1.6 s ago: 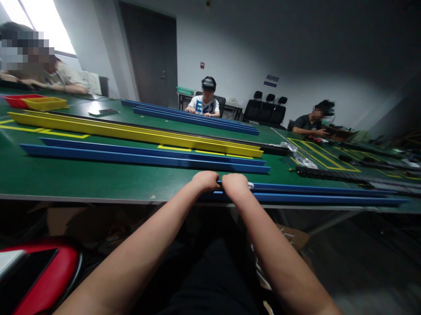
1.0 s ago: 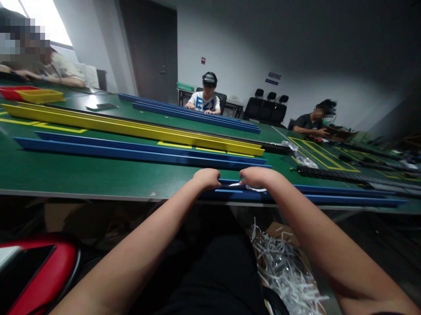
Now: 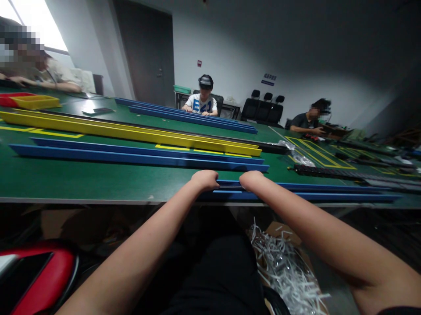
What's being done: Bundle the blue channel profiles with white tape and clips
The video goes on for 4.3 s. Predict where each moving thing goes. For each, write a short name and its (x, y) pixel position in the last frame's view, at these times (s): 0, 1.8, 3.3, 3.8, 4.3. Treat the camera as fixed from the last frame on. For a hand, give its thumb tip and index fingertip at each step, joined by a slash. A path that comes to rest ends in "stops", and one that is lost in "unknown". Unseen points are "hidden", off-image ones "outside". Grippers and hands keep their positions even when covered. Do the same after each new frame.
long blue channel profile: (296, 193) (279, 192) (264, 190) stops
left hand: (218, 186)/(215, 184) (220, 186)/(218, 184) (199, 184)/(199, 182) (200, 184)/(200, 182) (208, 185)/(208, 182)

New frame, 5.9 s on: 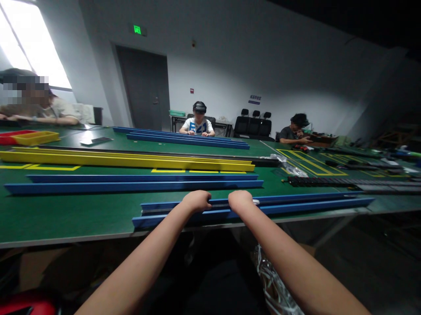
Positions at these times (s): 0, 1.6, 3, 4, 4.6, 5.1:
long blue channel profile: (262, 207) (246, 207) (226, 210) (206, 212) (195, 211) (195, 212)
white-handled scissors: (254, 202) (238, 204) (246, 203) (232, 205) (217, 204) (241, 200)
left hand: (210, 206)/(209, 204) (213, 206)/(210, 205) (198, 207)/(197, 205) (202, 208)/(201, 206) (188, 207)/(186, 205) (189, 207)/(186, 204)
right hand: (234, 204)/(233, 202) (219, 203)/(218, 203) (222, 207)/(225, 202) (207, 204)/(209, 203) (219, 204)/(221, 200) (220, 203)/(219, 202)

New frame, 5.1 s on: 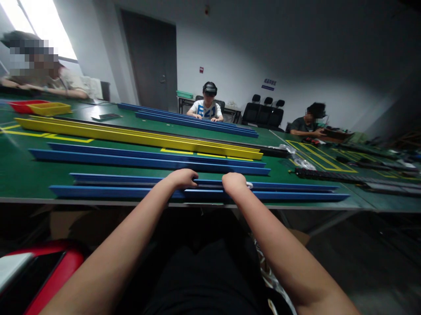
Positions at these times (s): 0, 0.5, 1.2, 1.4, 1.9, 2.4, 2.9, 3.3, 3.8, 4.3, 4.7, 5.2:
long blue channel profile: (203, 191) (203, 191) (196, 191) (186, 190) (174, 190) (174, 190) (175, 190) (181, 191) (181, 190) (175, 189) (166, 189) (154, 189)
white-handled scissors: (247, 185) (245, 186) (246, 186) (238, 186) (209, 187) (220, 186) (244, 184) (243, 185) (242, 185) (243, 185) (213, 184) (221, 186)
left hand: (197, 186)/(195, 183) (205, 186)/(203, 184) (220, 185)/(221, 184) (212, 187)/(211, 184) (197, 187)/(194, 184) (197, 186)/(194, 184) (198, 186)/(195, 183) (197, 186)/(194, 183) (204, 187)/(204, 183) (218, 187)/(217, 184) (207, 187)/(205, 185) (191, 186)/(187, 184)
right hand: (227, 185)/(226, 184) (223, 186)/(225, 184) (223, 183)/(225, 183) (215, 183)/(216, 183) (204, 187)/(211, 188) (221, 186)/(224, 182) (226, 184)/(224, 184) (224, 184)/(223, 184) (220, 187)/(223, 184) (220, 186)/(221, 183) (214, 185)/(216, 185) (220, 188)/(226, 185)

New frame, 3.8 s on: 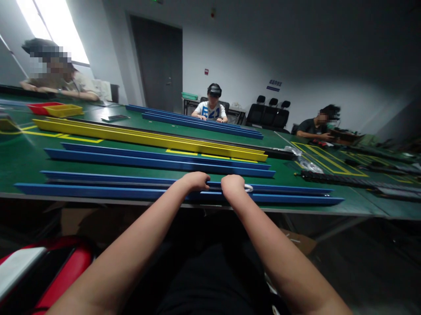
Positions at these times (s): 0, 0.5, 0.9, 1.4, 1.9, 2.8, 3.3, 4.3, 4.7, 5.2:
long blue channel profile: (185, 191) (179, 190) (171, 190) (160, 190) (159, 190) (160, 190) (163, 190) (161, 191) (155, 191) (154, 190)
white-handled scissors: (246, 187) (247, 187) (217, 185) (225, 188) (225, 188) (250, 188) (249, 188) (228, 189) (231, 190) (255, 191)
left hand: (208, 189)/(208, 185) (222, 189)/(221, 186) (211, 188)/(209, 187) (195, 187)/(191, 185) (194, 187)/(192, 185) (195, 188)/(193, 185) (220, 190)/(215, 187) (208, 189)/(202, 186) (201, 188)/(197, 185) (202, 188)/(198, 185)
right hand: (224, 189)/(227, 185) (224, 188)/(225, 185) (218, 187)/(220, 186) (224, 189)/(230, 187) (226, 188)/(227, 186) (230, 190)/(227, 188) (226, 191)/(226, 188) (227, 188)/(232, 187) (231, 191)/(234, 187) (235, 186)/(232, 186)

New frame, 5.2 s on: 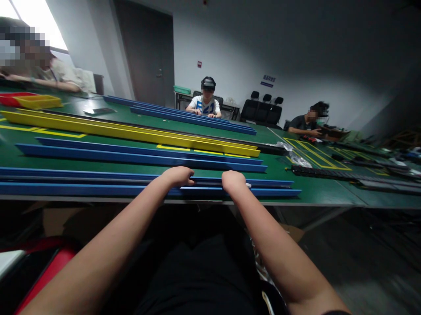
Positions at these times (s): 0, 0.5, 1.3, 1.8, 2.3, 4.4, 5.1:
long blue channel profile: (144, 186) (144, 186) (143, 186) (133, 184) stops
white-handled scissors: (247, 186) (246, 186) (244, 186) (211, 182) (217, 183) hidden (239, 181)
left hand: (194, 183)/(190, 181) (197, 184)/(196, 180) (207, 184)/(205, 182) (194, 183)/(192, 182) stops
right hand: (228, 181)/(225, 181) (226, 182)/(225, 181) (224, 180)/(223, 181) (210, 181)/(216, 179) (216, 186)/(221, 179) unknown

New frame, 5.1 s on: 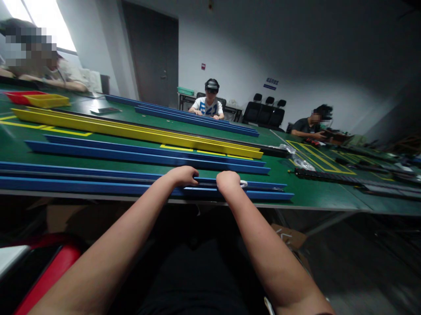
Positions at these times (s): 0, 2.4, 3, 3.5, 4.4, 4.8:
left hand: (198, 184)/(196, 181) (198, 184)/(197, 179) (198, 184)/(197, 180) (198, 183)/(197, 180) (213, 185)/(212, 183) (204, 184)/(202, 183)

